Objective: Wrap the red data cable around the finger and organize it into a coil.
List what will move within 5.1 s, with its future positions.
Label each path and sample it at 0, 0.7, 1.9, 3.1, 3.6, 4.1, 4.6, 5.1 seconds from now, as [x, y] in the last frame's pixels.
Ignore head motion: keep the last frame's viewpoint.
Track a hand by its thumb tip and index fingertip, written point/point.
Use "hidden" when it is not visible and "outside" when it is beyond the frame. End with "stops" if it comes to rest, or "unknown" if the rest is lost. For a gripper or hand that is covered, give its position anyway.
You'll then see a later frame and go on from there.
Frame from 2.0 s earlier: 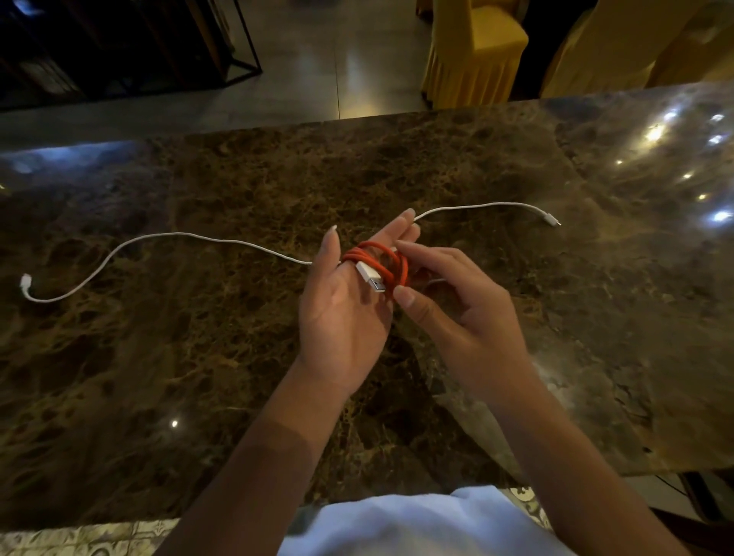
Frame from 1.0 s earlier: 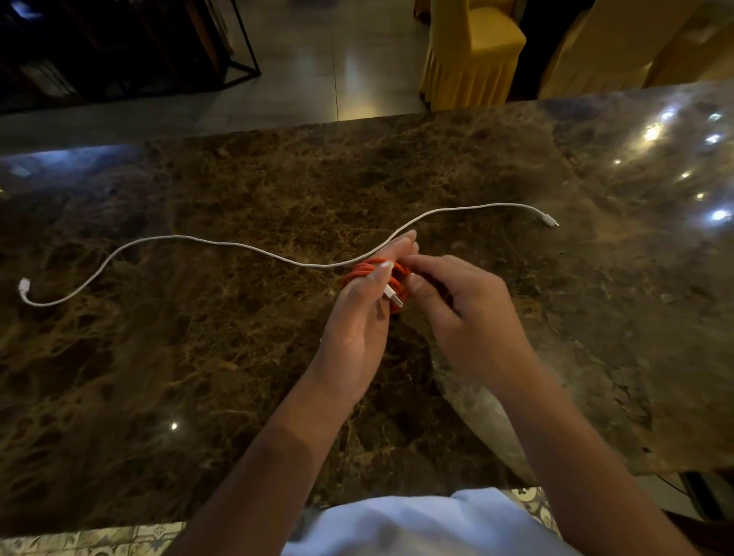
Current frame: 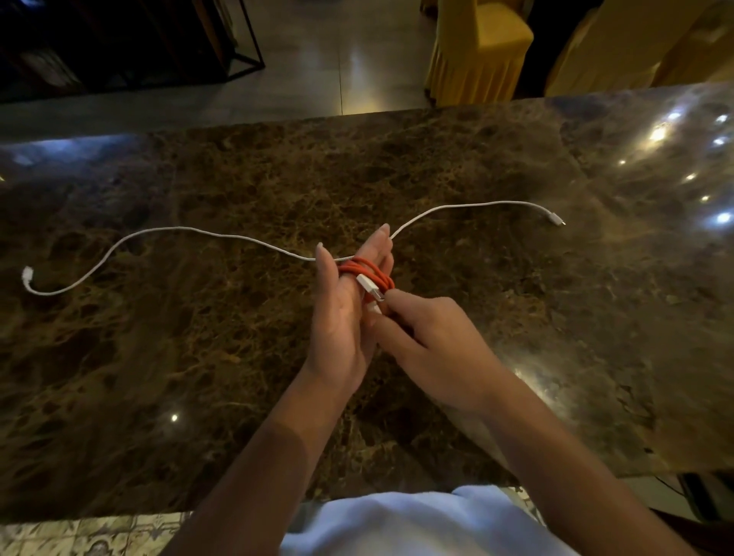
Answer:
red data cable: [367, 279] [394, 313] [410, 378] [417, 351] [406, 354] [404, 357] [401, 364] [409, 328]
left hand: [330, 251]/[393, 237] [399, 287]/[437, 304] [424, 305]/[484, 356] [416, 295]/[470, 356] [420, 299]/[450, 335] [401, 306]/[438, 348] [379, 293]/[401, 327] [391, 298]/[397, 290]
right hand: [370, 310]/[376, 335] [396, 301]/[425, 273] [410, 322]/[404, 348] [421, 295]/[421, 331] [413, 305]/[420, 339] [412, 312]/[419, 342] [398, 348]/[401, 341] [423, 309]/[422, 289]

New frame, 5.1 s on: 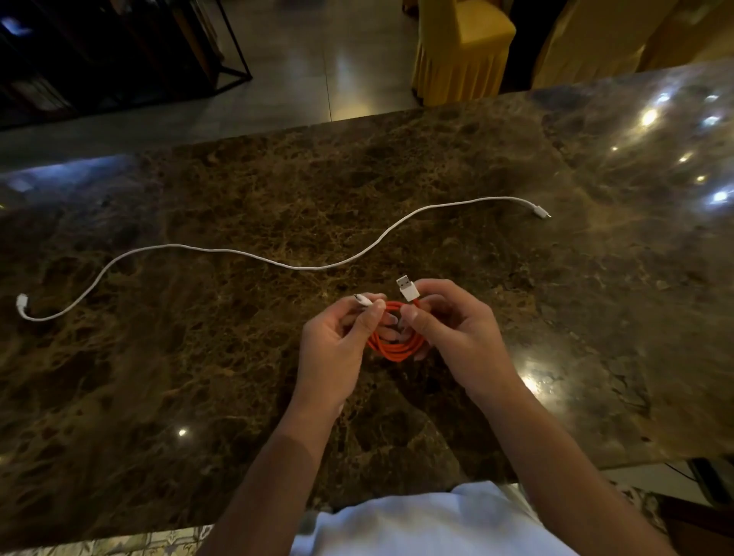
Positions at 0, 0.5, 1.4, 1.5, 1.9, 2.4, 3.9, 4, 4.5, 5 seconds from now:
left hand: [376, 303]/[383, 295] [373, 302]/[377, 283] [363, 297]/[369, 297] [362, 296]/[369, 296] [374, 304]/[366, 298] [380, 313]/[372, 307] [396, 328]/[393, 311] [388, 323]/[384, 308] [394, 329]/[393, 311] [382, 316]/[389, 297]
right hand: [408, 312]/[406, 292] [411, 312]/[393, 316] [407, 306]/[386, 318] [403, 308]/[386, 312] [398, 302]/[404, 311] [396, 322]/[427, 333] [398, 317]/[401, 328] [395, 325]/[396, 330] [404, 327]/[411, 304] [403, 320]/[402, 306]

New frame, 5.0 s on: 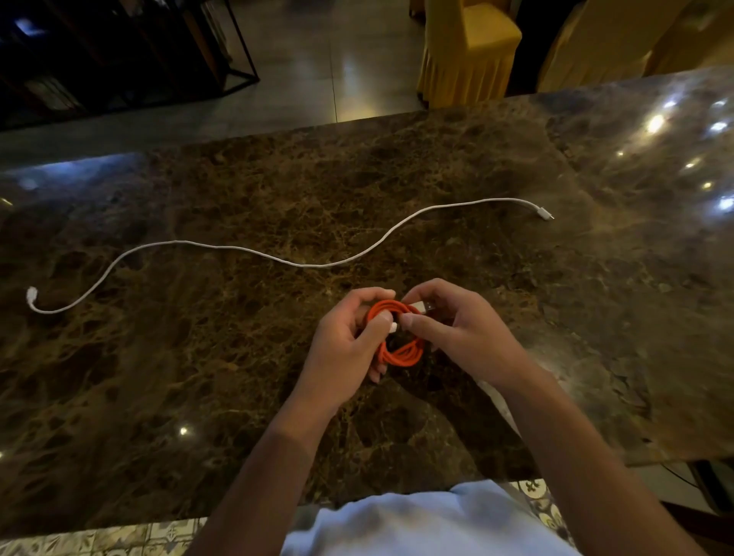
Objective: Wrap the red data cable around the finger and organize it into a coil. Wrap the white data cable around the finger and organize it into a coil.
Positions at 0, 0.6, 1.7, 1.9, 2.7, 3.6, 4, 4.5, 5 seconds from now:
red data cable: [396, 332] [383, 358] [88, 334] [77, 327] [63, 336] stops
white data cable: [295, 265] [295, 265] [295, 265] [295, 265] [295, 265] [319, 287] [302, 298] [435, 316] [482, 276]
left hand: [385, 312]/[392, 294] [375, 338]/[387, 327] [53, 346]/[58, 335] [45, 340]/[42, 343] [39, 344]/[29, 330] outside [141, 286]/[110, 236] [338, 284]/[355, 269] [395, 328]/[424, 328]
right hand: [405, 317]/[405, 303] [402, 340]/[395, 317] [102, 314]/[112, 303] [85, 306]/[102, 296] [56, 321]/[87, 285] [121, 255]/[126, 254] [120, 218]/[126, 215] [411, 166]/[400, 177] [399, 209]/[389, 163]

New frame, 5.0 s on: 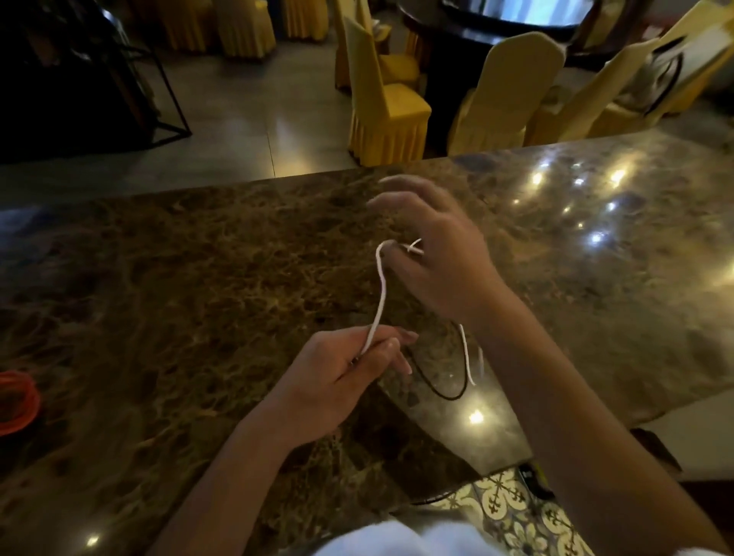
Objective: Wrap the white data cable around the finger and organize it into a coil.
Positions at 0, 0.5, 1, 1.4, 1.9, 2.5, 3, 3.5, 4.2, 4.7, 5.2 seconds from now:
white data cable: [442, 298] [360, 268] [351, 254] [428, 308] [451, 337] [438, 359] [427, 342] [375, 322] [405, 313] [399, 303] [376, 334]
left hand: [393, 338]/[415, 337] [257, 285]/[313, 296] [277, 267]/[317, 249] [252, 233]/[309, 219] [263, 272]/[280, 241] [308, 334]/[331, 311] [333, 357]/[358, 347] [316, 334]/[351, 302] [296, 307]/[314, 271] [300, 322]/[315, 288] [312, 343]/[333, 307]
right hand: [384, 243]/[372, 207] [296, 263]/[298, 272] [254, 209]/[255, 220] [275, 268]/[274, 285] [304, 318]/[307, 329] [311, 311]/[305, 320] [311, 291]/[317, 309] [290, 310]/[296, 323] [303, 323]/[304, 355] [305, 339]/[309, 349] [317, 338]/[317, 349]

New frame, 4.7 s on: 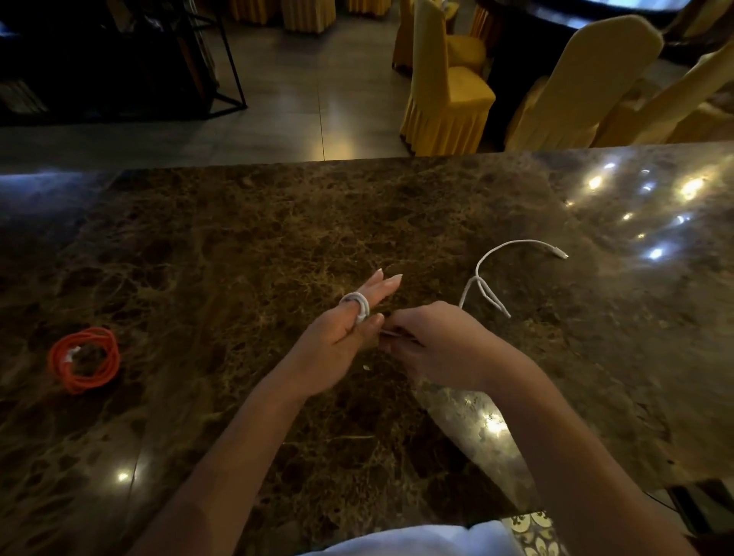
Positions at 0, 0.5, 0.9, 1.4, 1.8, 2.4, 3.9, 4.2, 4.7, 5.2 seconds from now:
white data cable: [461, 305] [434, 334] [431, 318] [416, 338] [395, 322] [354, 299] [385, 323] [345, 276] [339, 287] [389, 303]
left hand: [376, 319]/[394, 284] [384, 341]/[408, 306] [383, 346]/[416, 319] [425, 371]/[460, 343] [422, 343]/[455, 300] [351, 259]/[389, 253] [386, 316]/[384, 358] [358, 275]/[372, 251] [346, 268]/[369, 253] [406, 302]/[431, 332]
right hand: [383, 337]/[384, 348] [402, 341]/[399, 351] [414, 319]/[411, 325] [400, 292]/[407, 293] [381, 334]/[380, 341] [370, 333]/[394, 358] [398, 327]/[394, 324] [394, 295]/[365, 291] [393, 322]/[399, 341] [405, 286]/[402, 302]

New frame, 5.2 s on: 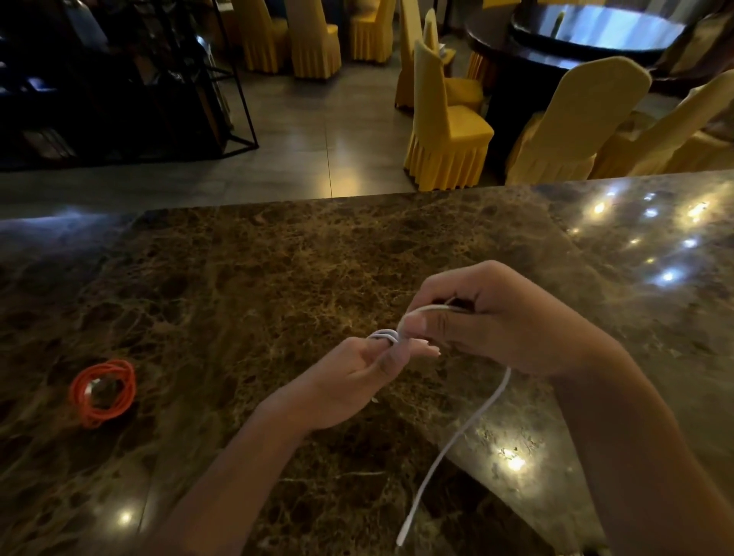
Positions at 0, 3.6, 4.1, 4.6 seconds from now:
white data cable: [396, 336] [393, 314] [412, 317] [433, 359]
right hand: [411, 321]/[408, 336] [413, 357]/[411, 366] [418, 344]/[422, 351] [427, 305]/[432, 316]

